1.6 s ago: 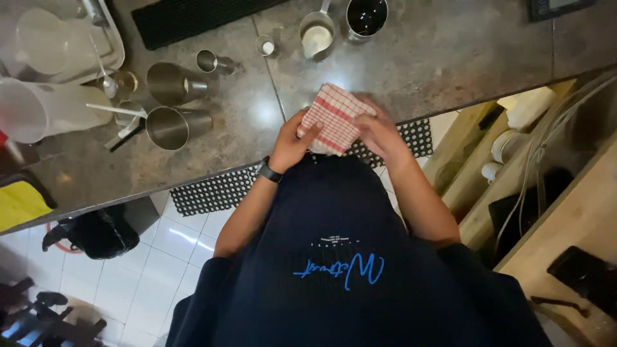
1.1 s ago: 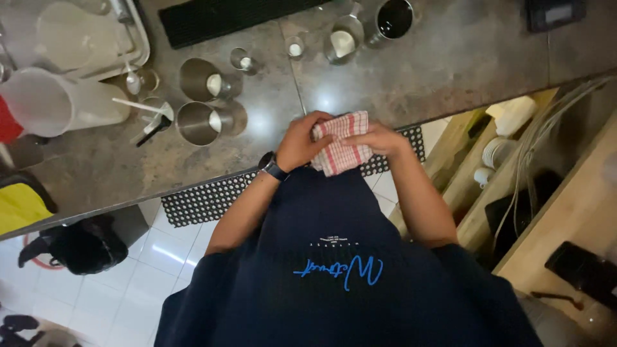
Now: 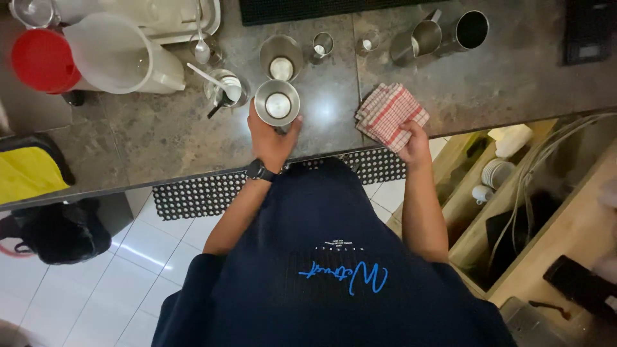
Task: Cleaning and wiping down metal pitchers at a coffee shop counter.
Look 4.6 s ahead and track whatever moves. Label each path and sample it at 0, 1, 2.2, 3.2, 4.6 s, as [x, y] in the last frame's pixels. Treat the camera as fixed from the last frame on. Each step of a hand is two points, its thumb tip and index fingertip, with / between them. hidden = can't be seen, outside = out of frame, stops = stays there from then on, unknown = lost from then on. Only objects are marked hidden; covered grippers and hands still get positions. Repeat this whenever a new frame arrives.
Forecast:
red and white checkered cloth: [391, 116] [373, 120] [352, 139] [376, 132] [385, 135]
tall steel shaker cup: [278, 104] [337, 131] [339, 113] [344, 131] [352, 120]
left hand: [304, 119]/[263, 91] [344, 134]/[340, 110] [342, 100]/[321, 81] [349, 118]/[328, 99] [363, 140]/[339, 91]
right hand: [403, 123]/[398, 108] [349, 136]/[372, 103] [337, 158]/[348, 124] [364, 136]/[368, 114] [368, 145]/[385, 113]

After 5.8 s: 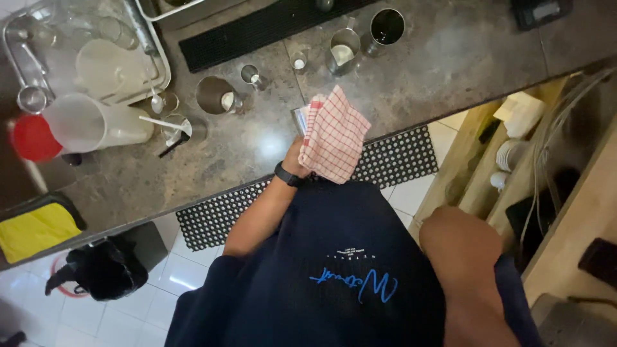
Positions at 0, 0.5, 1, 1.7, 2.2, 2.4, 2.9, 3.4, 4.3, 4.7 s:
red and white checkered cloth: [334, 135] [341, 140] [362, 134] [350, 147] [356, 148] [362, 142] [360, 144] [382, 135] [376, 146] [366, 148]
tall steel shaker cup: [304, 123] [310, 136] [335, 132] [324, 130] [332, 125] [337, 127] [329, 129] [341, 146] [343, 129] [332, 138]
left hand: [317, 130]/[323, 134] [327, 147]/[323, 127] [348, 143]/[322, 105] [329, 125]/[305, 104] [346, 140]/[309, 95] [341, 135]/[314, 99] [324, 118]/[305, 98] [326, 124]/[331, 108] [350, 156]/[340, 110] [342, 168]/[335, 116]
right hand: [405, 230]/[404, 187] [366, 186]/[377, 145] [343, 153]/[367, 102] [335, 155]/[345, 119] [351, 153]/[341, 134] [361, 143]/[358, 123] [348, 160]/[348, 120] [366, 140]/[367, 149] [365, 144]/[364, 136] [363, 163]/[355, 147]

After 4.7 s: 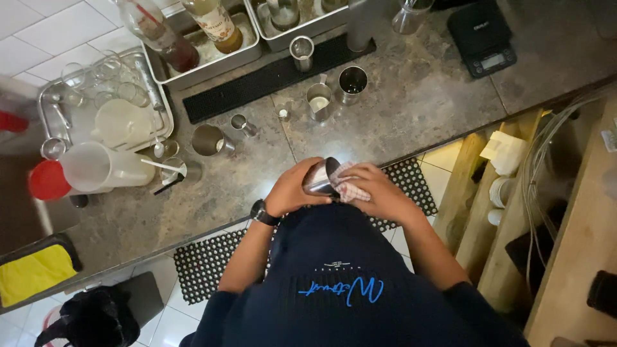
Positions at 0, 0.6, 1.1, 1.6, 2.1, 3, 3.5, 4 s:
red and white checkered cloth: [351, 185] [355, 179] [364, 167] [351, 178] [348, 164] [345, 181] [345, 178] [362, 187]
tall steel shaker cup: [320, 178] [313, 167] [312, 166] [322, 169] [344, 193] [319, 169] [320, 167] [326, 170]
left hand: [330, 205]/[322, 159] [314, 166]/[299, 143] [314, 168]/[293, 145] [314, 169]/[304, 153] [353, 232]/[338, 169] [315, 162]/[319, 168] [329, 174]/[321, 159] [326, 183]/[309, 156]
right hand: [350, 199]/[341, 185] [365, 180]/[356, 175] [383, 160]/[371, 153] [343, 188]/[349, 156] [379, 178]/[342, 171] [329, 210]/[334, 187] [332, 204]/[332, 174] [361, 183]/[352, 170]

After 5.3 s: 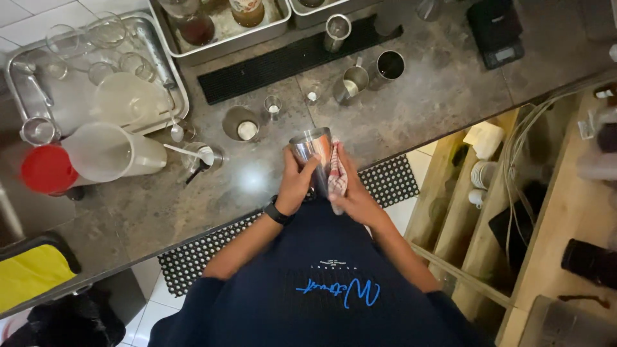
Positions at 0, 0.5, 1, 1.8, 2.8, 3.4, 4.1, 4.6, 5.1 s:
red and white checkered cloth: [337, 176] [342, 161] [363, 166] [346, 183] [344, 203] [345, 203] [351, 184] [350, 205] [348, 186]
tall steel shaker cup: [314, 159] [294, 159] [306, 145] [305, 135] stops
left hand: [319, 155]/[304, 142] [315, 157]/[278, 136] [319, 159]/[295, 126] [337, 174]/[322, 145] [329, 200]/[322, 196] [323, 199]/[315, 194] [333, 189]/[331, 179] [350, 199]/[352, 179] [331, 192]/[332, 170]
right hand: [323, 195]/[337, 146] [344, 152]/[344, 152] [379, 153]/[378, 156] [362, 180]/[359, 159] [357, 212]/[369, 205] [363, 203]/[373, 197] [353, 188]/[356, 170] [358, 220]/[351, 191] [367, 203]/[363, 175]

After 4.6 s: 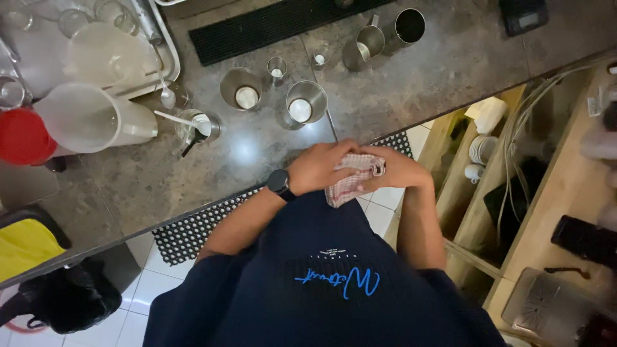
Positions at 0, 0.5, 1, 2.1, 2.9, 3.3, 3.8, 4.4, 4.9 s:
red and white checkered cloth: [353, 177] [350, 158] [351, 147] [386, 113] [404, 136] [407, 130] [411, 126] [419, 124] [401, 124]
tall steel shaker cup: [305, 104] [305, 104] [305, 104] [349, 116] [392, 102] [392, 110] [390, 117] [397, 105] [399, 96]
left hand: [354, 172]/[356, 150] [333, 164]/[334, 140] [326, 137]/[308, 114] [357, 119]/[338, 95] [396, 85]/[371, 76] [402, 94]/[372, 83] [387, 93]/[371, 83] [407, 87]/[373, 73] [394, 68]/[370, 73]
right hand: [360, 194]/[353, 163] [371, 176]/[367, 146] [356, 150]/[357, 138] [374, 122]/[388, 89] [387, 155]/[400, 121] [389, 148]/[401, 117] [393, 142]/[413, 109] [400, 136]/[425, 103] [385, 141]/[399, 112]

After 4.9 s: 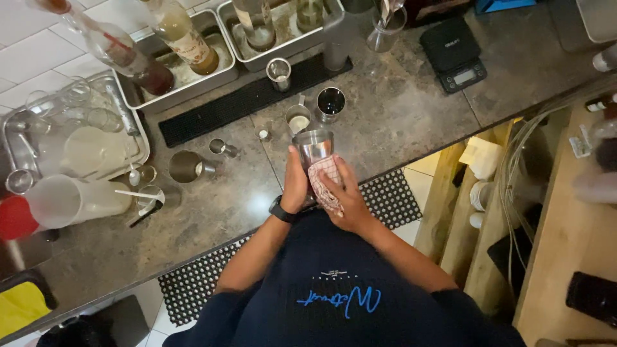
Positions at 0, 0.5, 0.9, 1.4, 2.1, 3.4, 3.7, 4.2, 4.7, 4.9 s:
red and white checkered cloth: [326, 183] [339, 185] [330, 185] [343, 182] [338, 202] [348, 183] [347, 215] [356, 202] [298, 185] [267, 202]
tall steel shaker cup: [315, 159] [309, 159] [312, 163] [315, 176] [307, 186] [320, 182] [324, 187] [315, 181] [281, 178] [258, 182]
left hand: [294, 138]/[296, 140] [300, 150]/[302, 140] [327, 169]/[309, 147] [336, 192]/[312, 159] [299, 176]/[298, 167] [336, 200]/[302, 158] [335, 211]/[316, 166] [306, 182]/[310, 181] [295, 184]/[277, 167] [267, 182]/[262, 169]
right hand: [315, 200]/[318, 173] [329, 190]/[341, 160] [314, 200]/[325, 168] [321, 191]/[343, 158] [326, 199]/[330, 173] [342, 189]/[341, 177] [340, 190]/[336, 193] [342, 202]/[351, 173] [284, 200]/[302, 164] [273, 216]/[275, 180]

